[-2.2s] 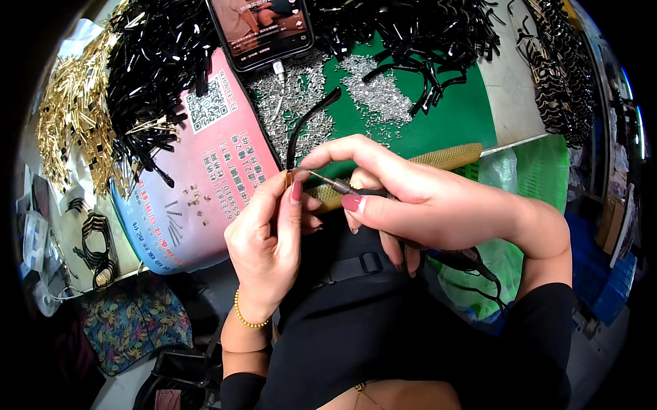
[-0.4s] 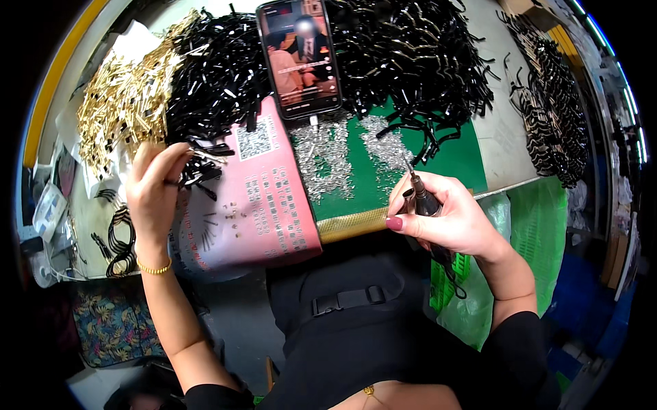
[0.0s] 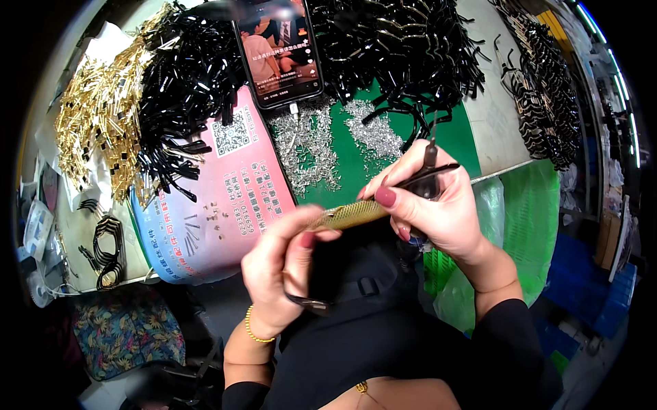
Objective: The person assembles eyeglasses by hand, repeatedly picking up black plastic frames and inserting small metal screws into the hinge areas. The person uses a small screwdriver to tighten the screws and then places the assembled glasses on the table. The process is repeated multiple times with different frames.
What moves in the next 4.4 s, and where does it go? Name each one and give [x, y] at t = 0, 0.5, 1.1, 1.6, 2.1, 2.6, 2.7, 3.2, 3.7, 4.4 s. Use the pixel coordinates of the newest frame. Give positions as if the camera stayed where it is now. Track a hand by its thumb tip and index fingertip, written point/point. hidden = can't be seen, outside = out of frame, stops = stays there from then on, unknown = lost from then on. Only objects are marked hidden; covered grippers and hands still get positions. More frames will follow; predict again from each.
black corded electric screwdriver: [427, 190] [431, 203] [435, 202] [431, 202] [404, 208] [421, 249] [429, 255] [449, 52] [513, 93] [412, 190]
black and gold temple arm: [302, 301] [325, 295] [333, 228] [328, 223] [316, 208] [350, 222] [356, 220] [236, 204] [168, 252] [227, 210]
black and gold temple arm: [416, 178] [408, 198] [330, 172] [332, 179] [326, 160] [333, 169] [338, 172] [212, 173] [139, 207] [198, 157]
left hand: [307, 233]/[307, 209] [342, 231]/[348, 216] [334, 213]/[338, 200] [326, 220]/[331, 204] [320, 211]/[331, 187] [322, 212]/[324, 186] [323, 211]/[326, 188] [239, 204]/[238, 179] [182, 226]/[180, 194] [228, 203]/[224, 178]
right hand: [373, 199]/[379, 194] [385, 203]/[400, 200] [414, 198]/[396, 174] [416, 200]/[386, 178] [394, 208]/[358, 177] [384, 225]/[356, 191] [377, 230]/[359, 195] [439, 53]/[450, 58] [486, 80]/[500, 86] [386, 204]/[363, 180]

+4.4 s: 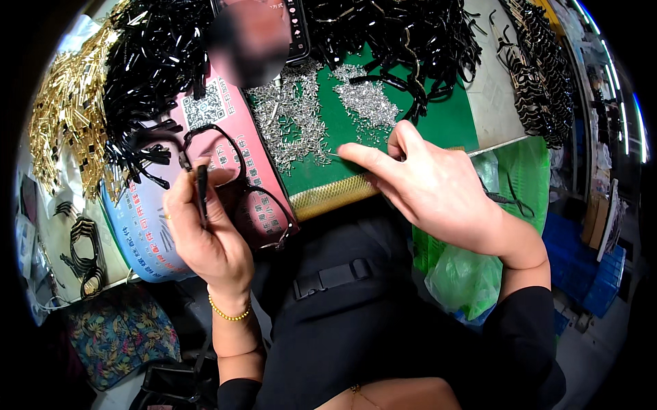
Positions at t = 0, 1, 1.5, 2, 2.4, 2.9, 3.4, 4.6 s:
black corded electric screwdriver: [411, 164] [406, 168] [382, 178] [347, 174] [340, 177] [375, 174] [393, 169] [385, 164]
black and gold temple arm: [202, 197] [133, 174] [223, 164] [248, 191] [240, 166] [137, 162] [112, 192] [228, 277]
black and gold temple arm: [167, 138] [107, 157] [194, 145] [199, 150] [203, 154] [163, 137] [139, 80] [127, 102]
black eyeglass frame: [242, 186] [257, 199] [281, 247] [286, 252] [284, 252] [271, 198] [237, 170] [224, 151]
left hand: [203, 188]/[197, 160] [167, 156]/[166, 134] [236, 176]/[236, 159] [244, 191]/[246, 180] [241, 179]/[248, 173] [206, 140]/[212, 125] [109, 213]/[127, 167] [258, 232]/[247, 239]
right hand: [381, 180]/[356, 153] [387, 180]/[350, 158] [375, 202]/[318, 182] [343, 192]/[284, 179] [332, 193]/[280, 181] [337, 196]/[304, 147] [379, 184]/[337, 162] [381, 181]/[321, 154]

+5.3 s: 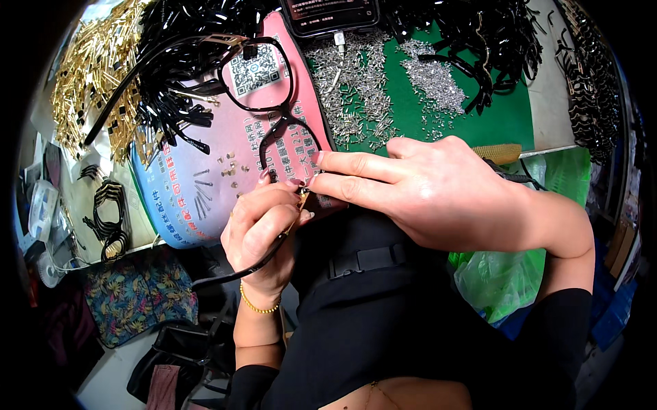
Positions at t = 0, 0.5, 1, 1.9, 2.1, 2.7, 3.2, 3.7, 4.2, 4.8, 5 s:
black corded electric screwdriver: [441, 169] [455, 165] [454, 166] [428, 179] [445, 178] [409, 143] [523, 153] [563, 161] [572, 191] [512, 121] [495, 92]
black and gold temple arm: [259, 265] [275, 257] [282, 274] [186, 261] hidden hidden hidden hidden hidden hidden hidden
black and gold temple arm: [159, 49] [191, 44] [158, 54] [141, 134] [95, 183] hidden hidden hidden hidden hidden hidden
black eyeglass frame: [281, 113] [282, 110] [286, 111] [221, 222] [142, 176] hidden hidden hidden hidden hidden hidden
stack of assembled eyeglasses: [110, 215] [110, 215] [110, 215] [110, 215] [110, 215] [121, 239] [580, 90] [578, 95] [592, 99] hidden hidden
left hand: [309, 207]/[293, 211] [299, 204]/[296, 197] [303, 205]/[299, 202] [263, 287]/[248, 288] [130, 183]/[129, 189] [160, 318]/[116, 278] [591, 85]/[572, 52] [596, 104]/[576, 72] unknown
right hand: [394, 196]/[331, 181] [397, 196]/[333, 182] [390, 193]/[332, 180] [395, 185]/[379, 153] [415, 159]/[402, 147] [385, 160]/[360, 162] [402, 157]/[377, 140] [586, 136]/[586, 133] [587, 152]/[586, 142] [494, 100]/[491, 85] [479, 88]/[489, 73]

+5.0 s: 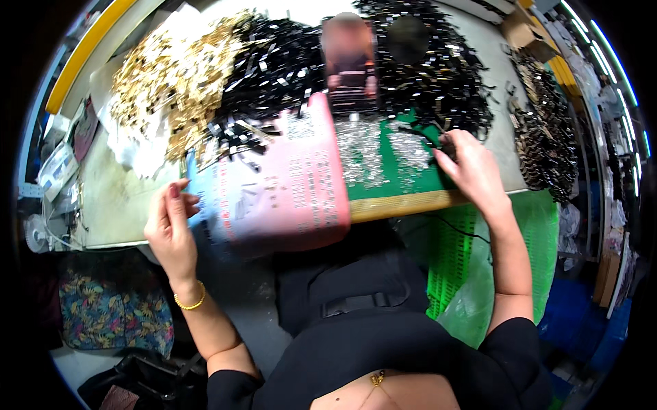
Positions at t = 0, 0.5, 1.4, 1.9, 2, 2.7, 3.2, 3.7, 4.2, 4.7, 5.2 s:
black corded electric screwdriver: [452, 154] [481, 180] [404, 214] [445, 238] [456, 243] [453, 203] [449, 201] [449, 198] [431, 204] [434, 231] hidden
black and gold temple arm: hidden hidden [388, 205] [424, 228] [434, 233] [364, 166] [350, 168] [386, 167] [366, 168] [381, 173] [193, 137]
left hand: [172, 190]/[183, 183] [209, 166]/[200, 164] [329, 226]/[340, 215] [370, 246]/[384, 236] [380, 254]/[394, 243] [365, 205]/[366, 186] [355, 205]/[355, 187] [385, 203]/[383, 184] [363, 204]/[367, 194] [365, 211]/[366, 188] [218, 160]/[228, 156]
right hand: [440, 152]/[447, 141] [456, 164]/[459, 158] [368, 203]/[385, 198] [416, 227]/[432, 225] [426, 234]/[438, 231] [432, 208]/[412, 186] [433, 205]/[413, 186] [433, 204]/[414, 183] [420, 202]/[398, 178] [410, 214]/[390, 191] [297, 116]/[285, 90]

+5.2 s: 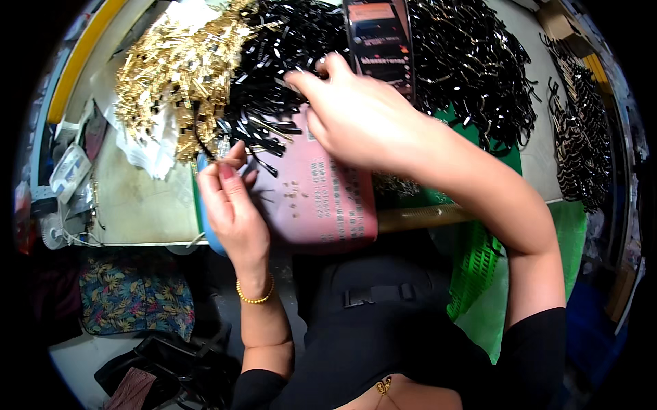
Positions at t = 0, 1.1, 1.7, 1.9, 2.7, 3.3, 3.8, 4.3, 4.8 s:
black corded electric screwdriver: hidden [316, 131] [325, 114] [363, 132] [503, 215] [514, 204] [512, 211] [479, 208] [473, 223]
black and gold temple arm: [200, 141] hidden [233, 157] [235, 187] [206, 183] [277, 176] [164, 178] [378, 287] [397, 293]
black and gold temple arm: hidden hidden hidden hidden [486, 188] [504, 190] [506, 193] [457, 197] [454, 214]
pile of gold metal temple pieces: [180, 74] [173, 80] [176, 87] [178, 89] [193, 94] stops
left hand: [230, 167]/[242, 159] [234, 25]/[234, 16] [229, 114]/[222, 96] [232, 136]/[232, 119] [199, 147]/[182, 132] [279, 162]/[264, 162] [196, 150]/[204, 142] [409, 236]/[412, 231] [420, 237]/[423, 231]
right hand: [318, 113]/[303, 81] [317, 137]/[302, 112] [310, 124]/[327, 113] [334, 146]/[348, 137] [485, 198]/[488, 186] [498, 190]/[496, 187] [492, 192]/[492, 194] [448, 196]/[445, 195] [441, 219]/[438, 216]

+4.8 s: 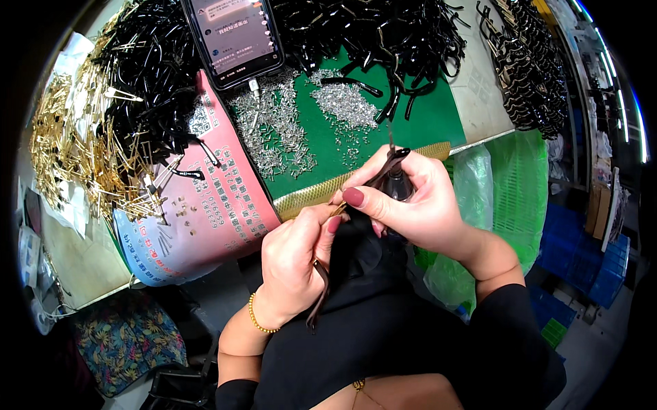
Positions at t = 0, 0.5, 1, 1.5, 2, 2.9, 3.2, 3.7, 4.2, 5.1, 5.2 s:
black corded electric screwdriver: [395, 190] [413, 162] [410, 163] [396, 208] [364, 208] [305, 222] [356, 192] [387, 175] [348, 189] [317, 180] [316, 182]
black and gold temple arm: [323, 290] [278, 226] [250, 273] [270, 260] [237, 282] [175, 323] [216, 280] [134, 284] [177, 228] [230, 241] [221, 235]
black and gold temple arm: [370, 182] [296, 118] [276, 146] [297, 136] [227, 173] [104, 270] [194, 180] [102, 210] [178, 162] [195, 161] [194, 155]
black eyeglass frame: hidden hidden hidden hidden hidden [251, 219] [251, 234] [239, 215] [259, 259] stops
left hand: [335, 219]/[337, 210] [314, 168]/[313, 153] [285, 190]/[290, 177] [297, 188]/[300, 168] [264, 203]/[271, 166] [164, 243]/[159, 213] [216, 196]/[222, 180] [149, 208]/[153, 184] [215, 187]/[217, 169] [225, 189]/[229, 187] [228, 187]/[228, 188]
right hand: [347, 196]/[348, 190] [392, 167]/[361, 143] [392, 168]/[354, 145] [349, 199]/[316, 165] [354, 224]/[345, 160] [291, 226]/[284, 209] [359, 199]/[344, 176] [377, 189]/[331, 168] [342, 211]/[281, 193] [318, 196]/[259, 192] [316, 195]/[257, 191]

